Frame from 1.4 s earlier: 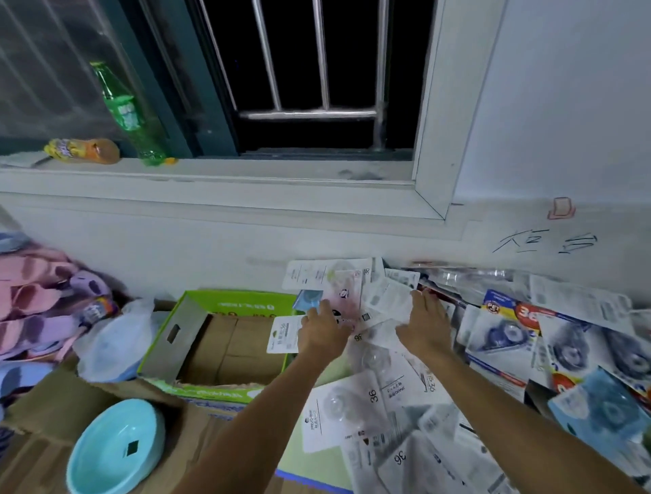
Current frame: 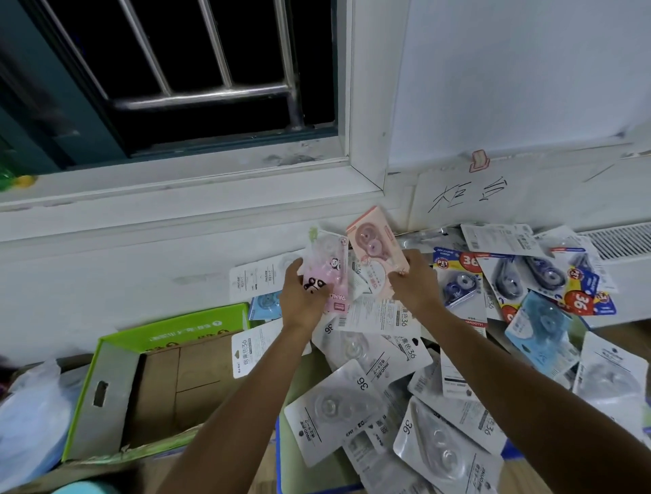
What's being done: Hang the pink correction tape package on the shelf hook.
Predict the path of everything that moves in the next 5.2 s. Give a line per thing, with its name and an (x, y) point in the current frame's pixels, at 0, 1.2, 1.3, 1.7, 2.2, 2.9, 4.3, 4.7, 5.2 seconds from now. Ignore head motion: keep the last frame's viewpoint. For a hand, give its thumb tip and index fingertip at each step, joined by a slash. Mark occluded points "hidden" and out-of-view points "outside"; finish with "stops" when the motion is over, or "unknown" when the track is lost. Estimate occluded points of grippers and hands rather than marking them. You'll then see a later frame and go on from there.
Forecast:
pink panda correction tape package: (327, 271) (496, 338) (576, 409) outside hidden hidden hidden hidden hidden
peach-pink correction tape package: (377, 251) (635, 455) outside hidden hidden hidden hidden hidden hidden
left hand: (331, 283)/(303, 261) (468, 342)/(470, 335) (546, 387)/(544, 387) unknown
right hand: (394, 273)/(397, 257) (646, 403)/outside outside unknown

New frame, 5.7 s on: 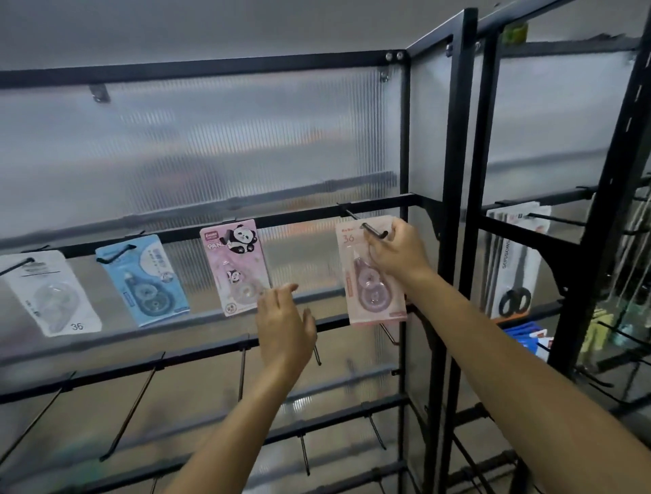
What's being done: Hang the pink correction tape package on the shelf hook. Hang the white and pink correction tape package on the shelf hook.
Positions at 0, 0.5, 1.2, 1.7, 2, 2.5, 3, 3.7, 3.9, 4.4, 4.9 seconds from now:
peach-pink correction tape package: (371, 271) (351, 241) stops
left hand: (308, 310)/(294, 285) (305, 317)/(296, 291) (169, 441)/(174, 420) unknown
right hand: (361, 230)/(368, 234) (351, 227)/(378, 226) (186, 426)/(179, 424) unknown

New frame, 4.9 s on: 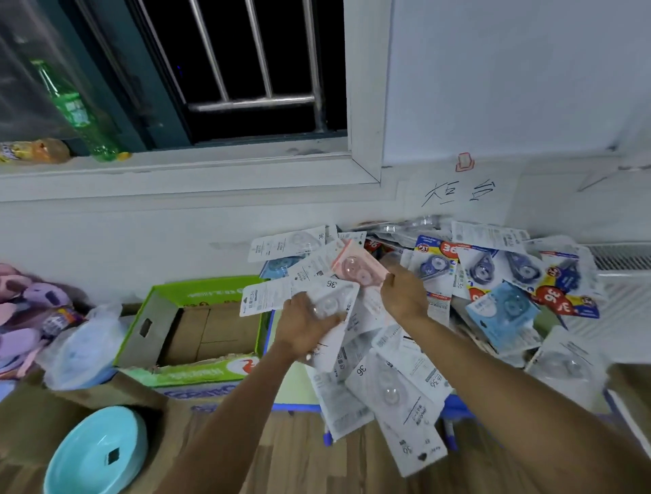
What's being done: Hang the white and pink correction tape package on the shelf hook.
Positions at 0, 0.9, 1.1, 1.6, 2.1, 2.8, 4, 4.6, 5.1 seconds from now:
white correction tape package: (330, 321) outside hidden hidden hidden hidden hidden hidden hidden
peach-pink correction tape package: (359, 267) outside hidden hidden hidden hidden hidden hidden hidden
left hand: (345, 315)/(316, 307) outside unknown
right hand: (393, 274)/(393, 269) outside unknown

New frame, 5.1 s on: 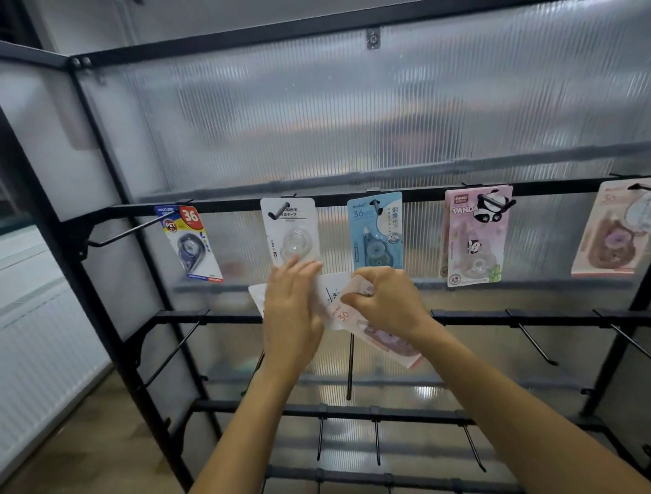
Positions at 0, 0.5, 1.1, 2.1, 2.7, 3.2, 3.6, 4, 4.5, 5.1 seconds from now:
white correction tape package: (305, 301) (298, 303) (271, 266) (290, 237) (295, 241) stops
peach-pink correction tape package: (378, 325) (376, 303) (372, 318) (472, 310) outside outside outside outside (641, 225) hidden
left hand: (306, 300)/(317, 264) (286, 256)/(278, 262) (250, 209)/(245, 226) (322, 244)/(313, 248) (575, 296)/(574, 299) (619, 326)/(630, 327) (614, 324)/(617, 323) (586, 319)/(585, 317) (533, 319)/(530, 314) (231, 484)/(233, 455)
right hand: (341, 293)/(344, 293) (345, 265)/(356, 267) (344, 281)/(354, 283) (451, 257)/(460, 257) outside outside outside outside (593, 250)/(594, 250) (265, 458)/(256, 453)

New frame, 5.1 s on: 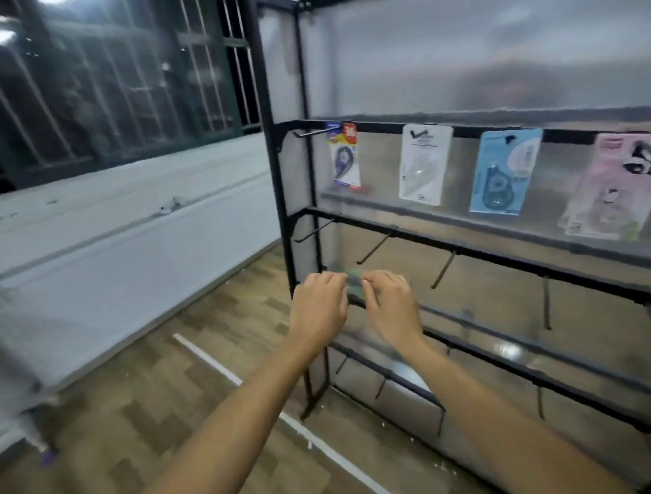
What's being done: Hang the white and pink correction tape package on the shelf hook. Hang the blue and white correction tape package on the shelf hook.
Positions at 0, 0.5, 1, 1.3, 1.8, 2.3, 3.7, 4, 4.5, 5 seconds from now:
blue correction tape package: hidden hidden hidden hidden hidden hidden outside outside outside (39, 364)
white correction tape package: hidden hidden hidden hidden hidden hidden outside outside outside (36, 374)
left hand: (344, 285)/(347, 277) (9, 396)/(17, 383) outside outside outside outside outside outside outside (52, 327)/(53, 334)
right hand: (367, 280)/(361, 280) (41, 392)/(45, 389) outside outside outside outside outside outside outside (57, 341)/(46, 341)

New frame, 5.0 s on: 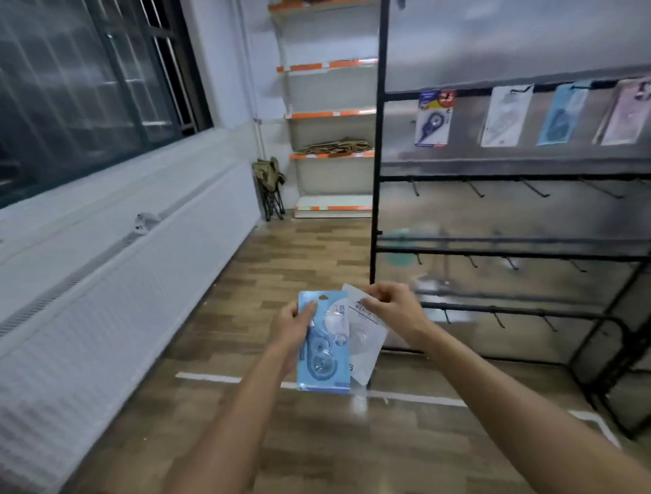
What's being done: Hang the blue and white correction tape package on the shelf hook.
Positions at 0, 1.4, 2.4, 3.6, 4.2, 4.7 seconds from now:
blue correction tape package: (324, 341) (524, 154) (507, 142) (510, 142) (556, 127) (597, 114)
white correction tape package: (365, 334) (562, 139) (529, 115) (510, 111) stops
left hand: (316, 305)/(319, 311) (516, 128)/(520, 132) (501, 117)/(503, 120) (505, 117)/(507, 121) (552, 101)/(552, 103) (582, 107)/(583, 103)
right hand: (361, 302)/(359, 303) (560, 107)/(564, 102) (529, 84)/(530, 83) (522, 86)/(524, 88) (567, 92)/(569, 94) (612, 79)/(613, 78)

